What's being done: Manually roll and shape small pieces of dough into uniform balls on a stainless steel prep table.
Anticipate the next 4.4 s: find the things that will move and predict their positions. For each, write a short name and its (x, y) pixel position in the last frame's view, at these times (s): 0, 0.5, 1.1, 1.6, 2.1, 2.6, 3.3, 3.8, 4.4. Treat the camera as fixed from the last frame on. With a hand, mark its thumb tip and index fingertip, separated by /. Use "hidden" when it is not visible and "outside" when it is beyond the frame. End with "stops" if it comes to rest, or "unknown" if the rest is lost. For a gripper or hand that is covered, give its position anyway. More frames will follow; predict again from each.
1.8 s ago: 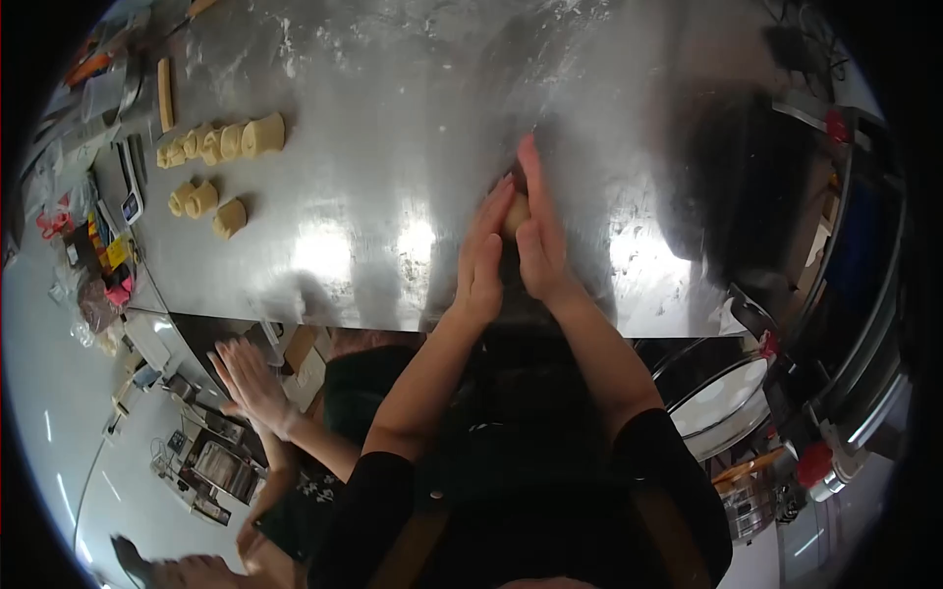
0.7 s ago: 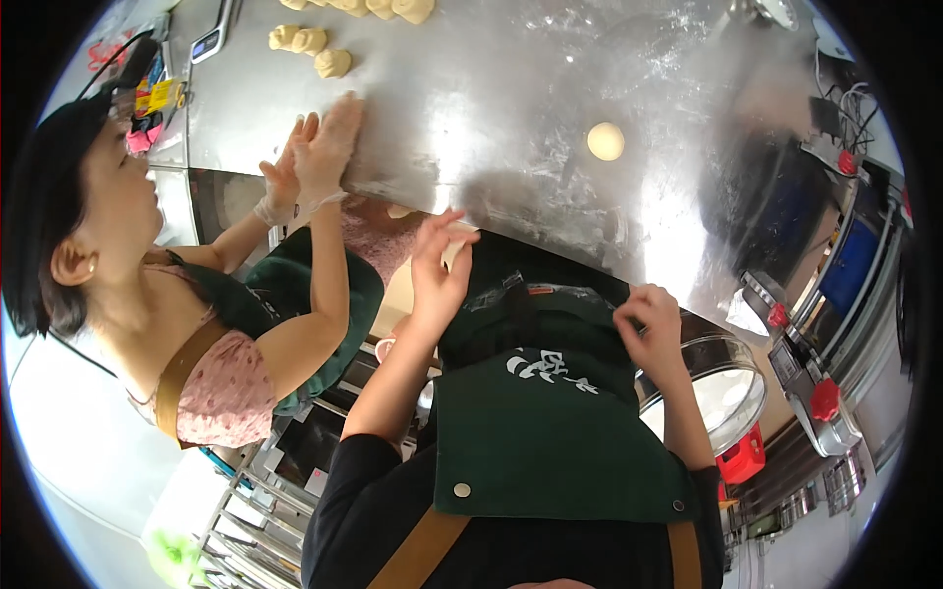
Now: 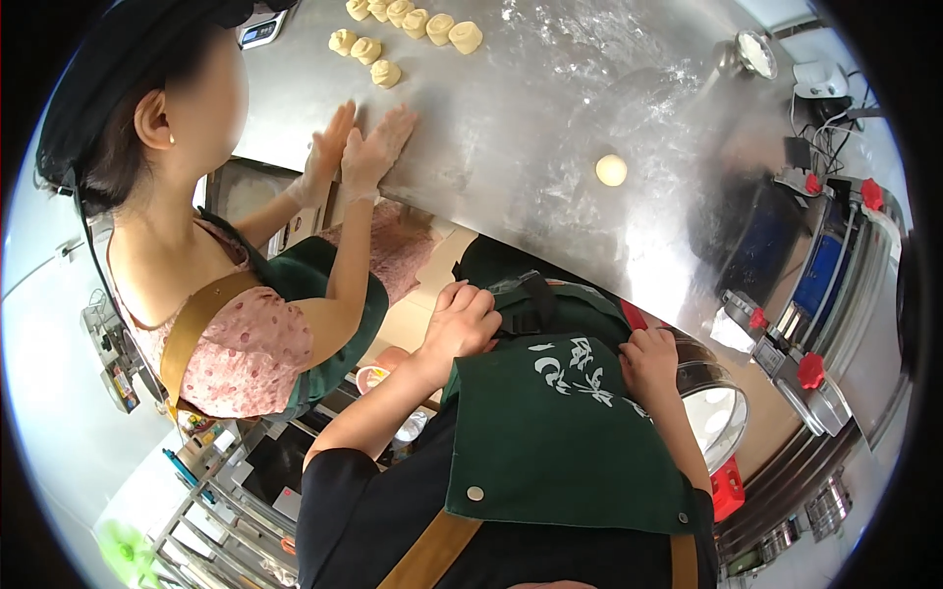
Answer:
smooth round dough ball: (610, 171) (610, 171) (610, 171) (610, 171) (610, 171) (610, 171) (612, 182) (612, 193) (609, 201)
left hand: (490, 345)/(493, 323) (444, 376)/(442, 368) (475, 340)/(480, 323) (425, 341)/(429, 334) (511, 207)/(515, 198) (602, 150)/(614, 147) (595, 178)/(607, 167) (600, 196)/(612, 181) (600, 201)/(611, 186)
right hand: (623, 359)/(624, 349) (583, 336)/(581, 336) (624, 385)/(628, 371) (610, 370)/(614, 367) (625, 269)/(628, 263) (646, 186)/(648, 173) (627, 196)/(640, 173) (619, 197)/(638, 177) (620, 200)/(638, 177)

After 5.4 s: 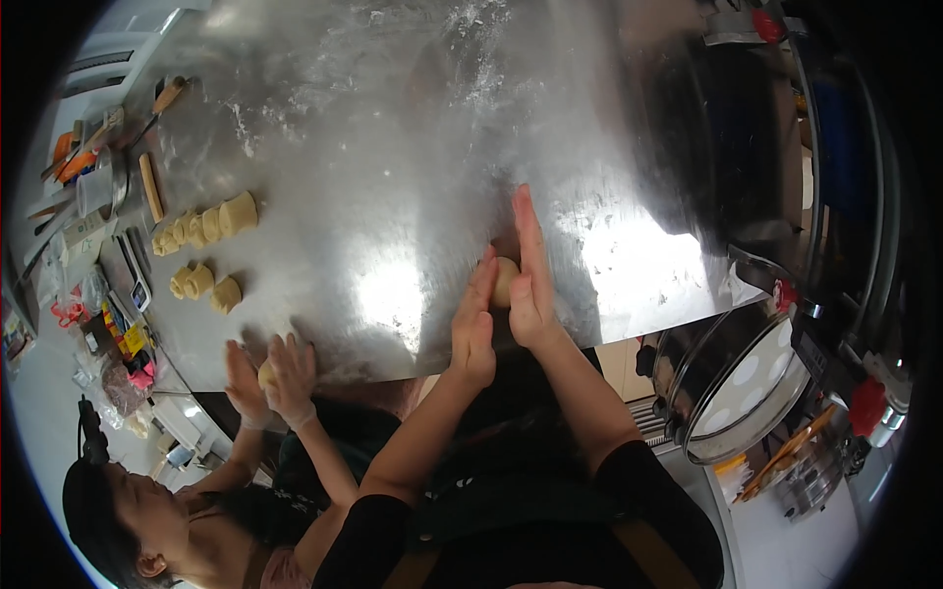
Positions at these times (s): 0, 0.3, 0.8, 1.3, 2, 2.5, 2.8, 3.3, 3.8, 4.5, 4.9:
smooth round dough ball: (502, 281) (501, 268) (500, 258) (499, 262) (507, 272) (505, 274) (506, 274) (502, 261) (503, 267) (503, 272) (509, 277)
left hand: (494, 304)/(500, 252) (491, 301)/(491, 242) (481, 273)/(496, 223) (460, 260)/(475, 212) (497, 295)/(499, 236) (470, 275)/(480, 227) (488, 285)/(491, 232) (468, 268)/(473, 212) (491, 284)/(497, 230) stops
right hand: (519, 278)/(536, 202) (516, 279)/(528, 204) (514, 255)/(525, 180) (524, 282)/(541, 209) (512, 274)/(530, 201) (529, 293)/(546, 217) (535, 297)/(545, 215) (538, 278)/(539, 205) (514, 264)/(525, 197) (517, 264)/(530, 194) (517, 298)/(537, 222)

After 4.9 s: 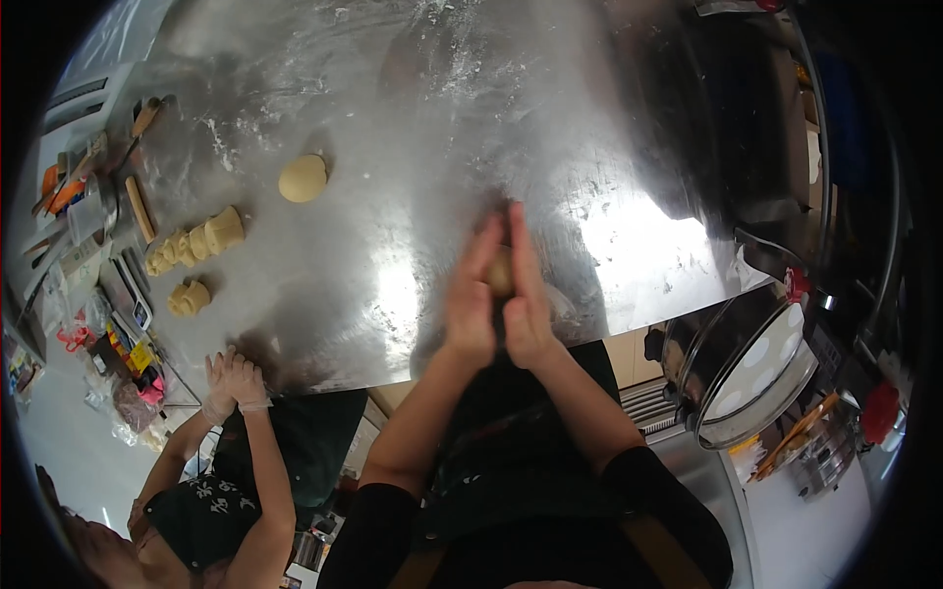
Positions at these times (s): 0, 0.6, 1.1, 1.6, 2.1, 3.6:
smooth round dough ball: (500, 272) (504, 277) (505, 277) (508, 277) (508, 274) (452, 247)
left hand: (479, 282)/(485, 225) (496, 281)/(495, 227) (497, 312)/(495, 245) (503, 317)/(494, 250) (456, 324)/(424, 258) (472, 248)/(446, 205)
right hand: (508, 295)/(524, 213) (514, 291)/(524, 212) (522, 289)/(534, 205) (526, 272)/(535, 191) (617, 292)/(624, 220) (372, 192)/(337, 148)

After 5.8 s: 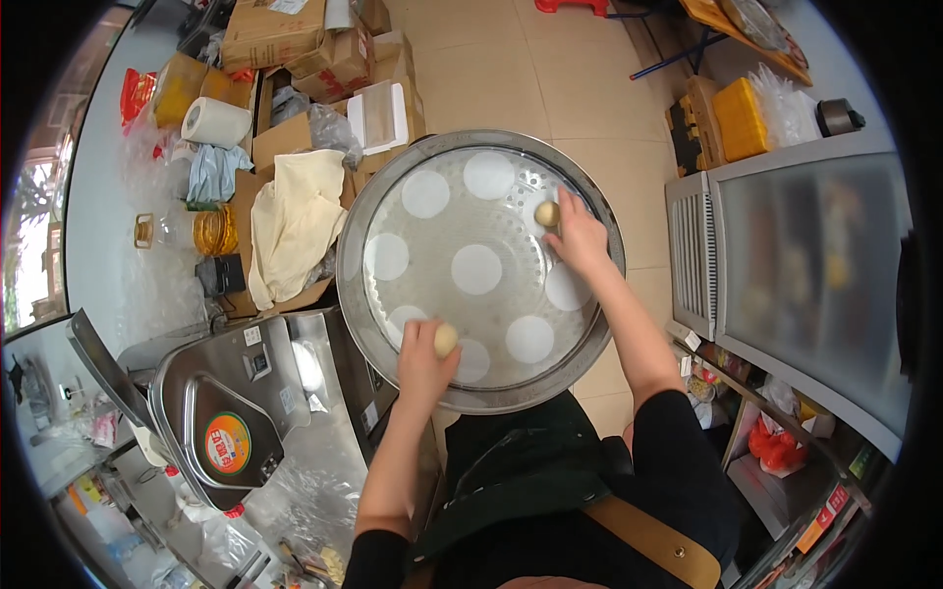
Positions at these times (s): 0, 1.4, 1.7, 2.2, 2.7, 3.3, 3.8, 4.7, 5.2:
smooth round dough ball: (442, 340) (487, 171) stops
cut piece of dough: (328, 554) (328, 554) (328, 554) (328, 554) (328, 554) (331, 552) (334, 548) (334, 506) (336, 499)
left hand: (456, 348)/(440, 323) (446, 407)/(430, 392) (429, 473)/(414, 469) (424, 524)/(414, 522) (398, 519)/(388, 520) (337, 541)/(330, 552) (344, 539)/(335, 536) (369, 499)/(342, 499) (370, 498)/(345, 492)
right hand: (554, 232)/(560, 197) (556, 338)/(556, 322) (437, 418)/(430, 406) (420, 516)/(409, 508) (415, 509)/(400, 504) (373, 491)/(358, 489) (382, 498)/(367, 493) (358, 496)/(339, 497) (367, 490)/(346, 487)

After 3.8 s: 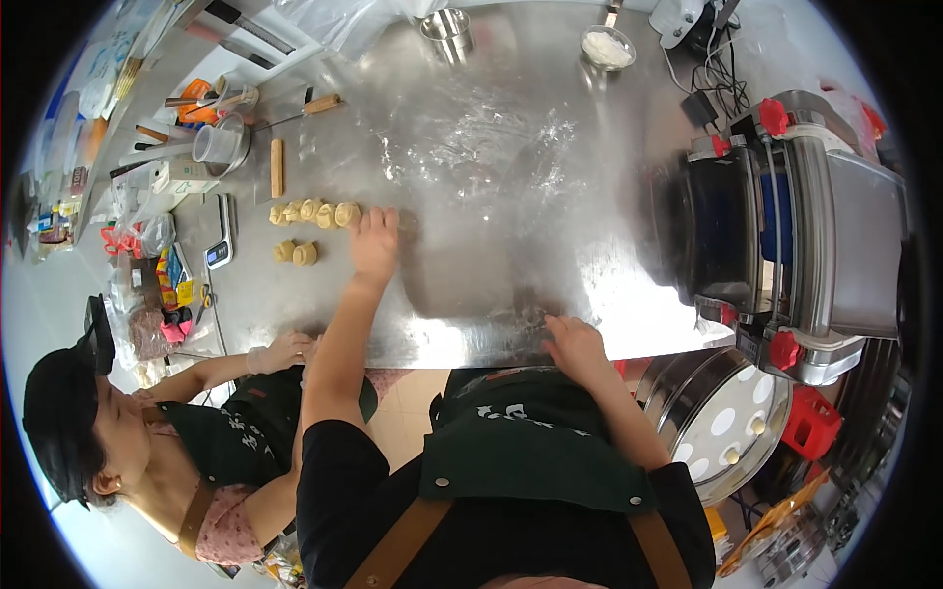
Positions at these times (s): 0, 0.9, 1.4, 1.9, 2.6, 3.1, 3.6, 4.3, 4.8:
cut piece of dough: (374, 221) (520, 266) (522, 260) (519, 256) (523, 260) (521, 262) (527, 267) (517, 272) (519, 270)
left hand: (388, 232)/(390, 215) (520, 309)/(522, 271) (525, 312)/(524, 269) (526, 303)/(518, 258) (520, 309)/(512, 267) (511, 264)/(503, 244) (518, 265)/(517, 254) (522, 289)/(517, 266) (526, 308)/(522, 278)
right hand: (548, 346)/(550, 322) (536, 301)/(529, 269) (536, 307)/(530, 269) (530, 299)/(524, 257) (530, 307)/(519, 268) (535, 251)/(526, 237) (525, 229)/(522, 225) (516, 226)/(515, 220) (507, 244)/(507, 231)

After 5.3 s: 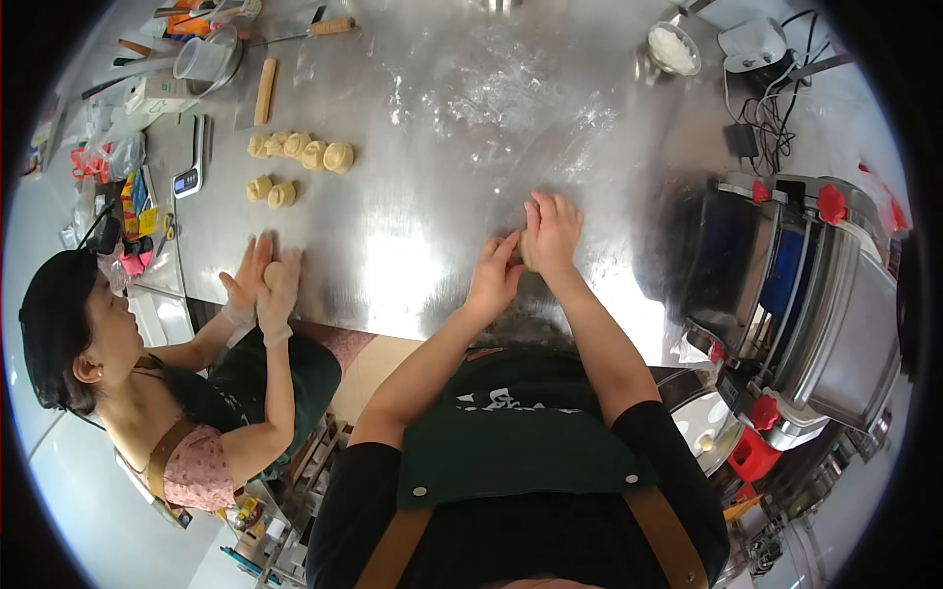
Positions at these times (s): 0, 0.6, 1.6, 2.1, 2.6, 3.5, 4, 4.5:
cut piece of dough: (526, 249) (527, 237) (530, 245) (530, 256) (520, 262) (511, 265) (515, 260) (518, 255)
left hand: (517, 263)/(515, 227) (510, 253)/(514, 228) (525, 241)/(527, 217) (524, 253)/(539, 238) (514, 262)/(519, 233) (508, 283)/(504, 256) (512, 278)/(509, 249) (503, 270)/(510, 242)
right hand: (534, 205)/(535, 192) (538, 205)/(541, 193) (551, 243)/(557, 233) (556, 196)/(556, 194) (535, 212)/(535, 207) (513, 243)/(512, 231) (516, 233)/(517, 219) (534, 219)/(538, 206)

